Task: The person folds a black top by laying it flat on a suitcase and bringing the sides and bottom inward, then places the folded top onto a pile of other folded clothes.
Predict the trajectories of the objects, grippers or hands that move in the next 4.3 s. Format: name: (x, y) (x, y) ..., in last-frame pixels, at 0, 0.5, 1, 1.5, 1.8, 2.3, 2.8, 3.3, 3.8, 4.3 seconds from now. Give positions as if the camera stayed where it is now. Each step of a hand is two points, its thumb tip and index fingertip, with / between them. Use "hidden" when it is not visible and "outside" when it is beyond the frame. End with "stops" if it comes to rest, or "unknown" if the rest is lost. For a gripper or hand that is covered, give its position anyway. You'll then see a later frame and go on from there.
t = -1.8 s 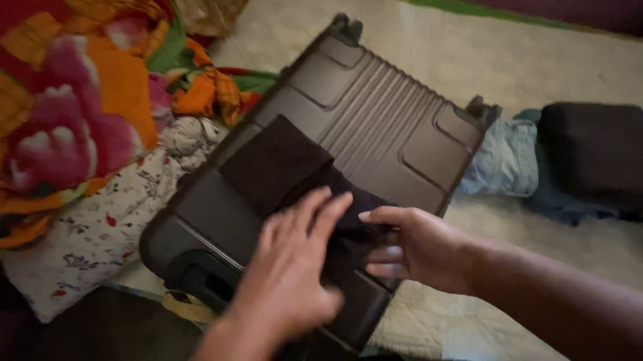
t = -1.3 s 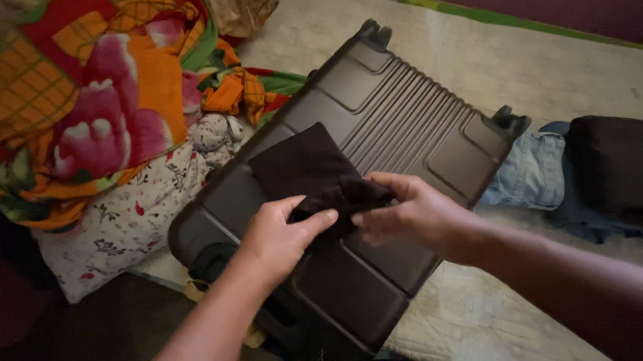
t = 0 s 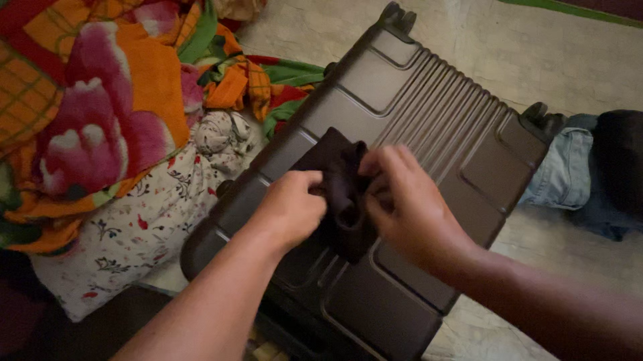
black top: (337, 191) (345, 191) (342, 187) (338, 179) (330, 170) (336, 176) (319, 170) (328, 152) (332, 148) (340, 129)
left hand: (324, 198)/(334, 185) (324, 173)/(325, 161) (338, 157)/(335, 157) (321, 204)/(302, 194) (312, 196)/(288, 199) (338, 242)/(331, 228) (284, 191)/(260, 192) (341, 235)/(350, 171) (325, 228)/(336, 196) (292, 146)/(283, 137)
right hand: (365, 201)/(369, 163) (372, 214)/(362, 142) (377, 240)/(333, 191) (382, 252)/(354, 194) (376, 262)/(308, 216) (354, 259)/(342, 224) (372, 187)/(378, 192) (378, 186)/(373, 166) (361, 237)/(352, 202) (331, 233)/(310, 152)

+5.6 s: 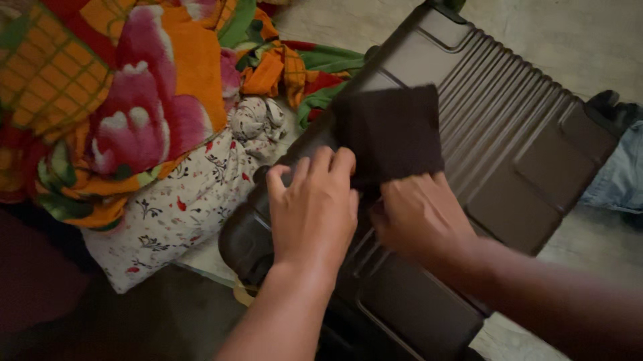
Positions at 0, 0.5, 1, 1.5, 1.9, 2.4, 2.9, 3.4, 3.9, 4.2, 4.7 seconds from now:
black top: (390, 135) (421, 179) (402, 183) (490, 214) outside hidden hidden hidden hidden hidden hidden
left hand: (349, 190)/(346, 172) (369, 230)/(371, 198) (373, 190)/(334, 180) (460, 216)/(450, 197) outside unknown
right hand: (373, 206)/(388, 203) (418, 269)/(400, 215) (460, 255)/(459, 227) (531, 214)/(489, 215) unknown

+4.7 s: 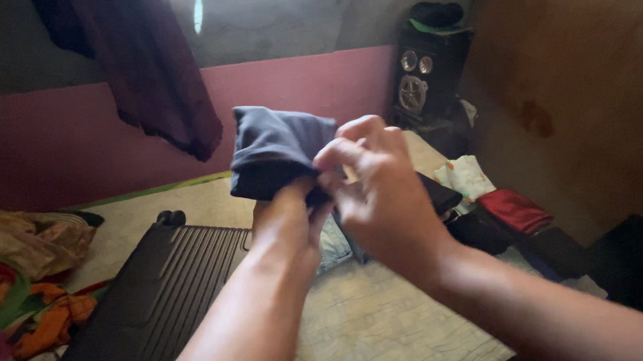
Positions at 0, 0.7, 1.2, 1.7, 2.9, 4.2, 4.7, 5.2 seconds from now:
black top: (281, 152) (374, 145) (348, 180) (353, 195) (368, 147) (523, 200) (532, 222) (528, 227)
left hand: (310, 173)/(305, 171) (316, 109)/(325, 139) (309, 98)/(285, 146) (333, 179)/(350, 195) (330, 136)/(343, 163) (510, 178)/(501, 189) (521, 204)/(506, 204) (508, 213)/(491, 210)
right hand: (324, 174)/(325, 168) (379, 151)/(362, 157) (366, 181)/(339, 184) (378, 157)/(358, 186) (386, 119)/(363, 131) (554, 197)/(550, 202) (555, 212)/(551, 231) (568, 231)/(569, 259)

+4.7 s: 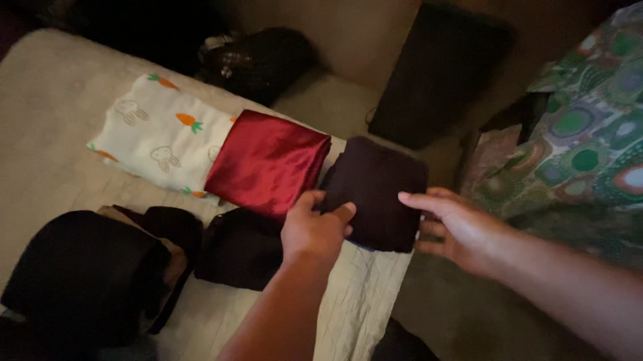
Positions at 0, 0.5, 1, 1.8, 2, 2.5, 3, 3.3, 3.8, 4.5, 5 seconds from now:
black top: (374, 196) (370, 193) (373, 180) hidden hidden hidden hidden hidden hidden hidden hidden
left hand: (352, 206)/(328, 193) (342, 214)/(314, 199) (330, 220)/(319, 214) outside outside outside outside outside unknown
right hand: (403, 196)/(404, 203) (419, 183)/(429, 199) (421, 161)/(423, 172) outside outside outside outside outside unknown

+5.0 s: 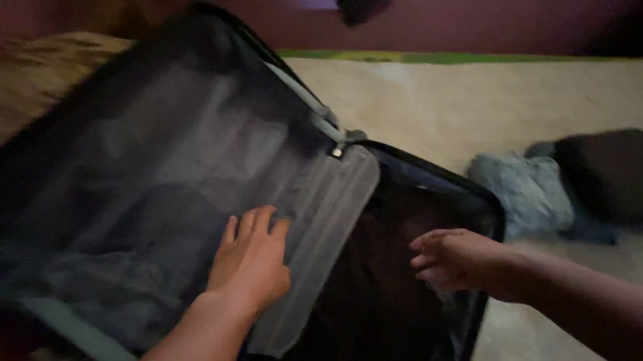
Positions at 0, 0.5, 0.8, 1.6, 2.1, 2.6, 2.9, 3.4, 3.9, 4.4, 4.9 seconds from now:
dark trousers: (377, 291) (377, 291) (377, 291) (399, 308) (417, 315) (434, 326) (442, 329) (476, 305) outside hidden hidden
left hand: (276, 265)/(284, 217) (370, 282)/(375, 258) (384, 314)/(385, 285) (378, 306)/(379, 297) (419, 302)/(400, 313) (395, 264)/(407, 278) (360, 269)/(343, 294) (434, 257)/(456, 265) (629, 281)/outside unknown
right hand: (429, 246)/(420, 252) (471, 279)/(461, 288) (473, 298)/(464, 308) (460, 287)/(451, 300) (451, 286)/(445, 297) (441, 275)/(424, 297) (451, 267)/(434, 285) (519, 249)/(473, 274) outside unknown

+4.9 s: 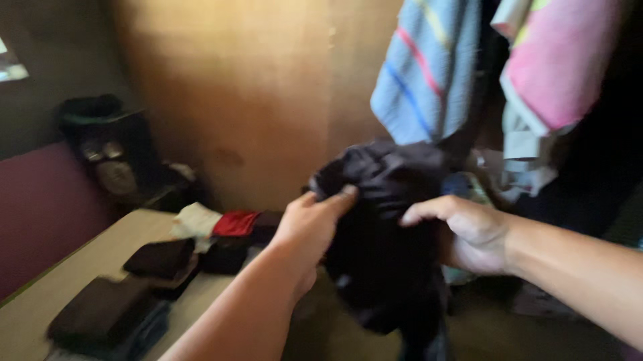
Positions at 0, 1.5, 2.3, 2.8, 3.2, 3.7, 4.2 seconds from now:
dark trousers: (387, 236) (340, 209) (392, 222) (376, 221) (321, 244) (341, 259) (339, 257)
left hand: (355, 187)/(360, 189) (298, 223)/(320, 161) (384, 237)/(369, 206) (390, 221)/(390, 240) (336, 164)/(351, 178) (323, 188)/(304, 184) (324, 174)/(324, 178)
right hand: (416, 217)/(390, 217) (424, 103)/(409, 94) (423, 110)/(414, 112) (405, 136)/(400, 131) (346, 152)/(349, 185) (340, 174)/(333, 200) (333, 170)/(327, 185)

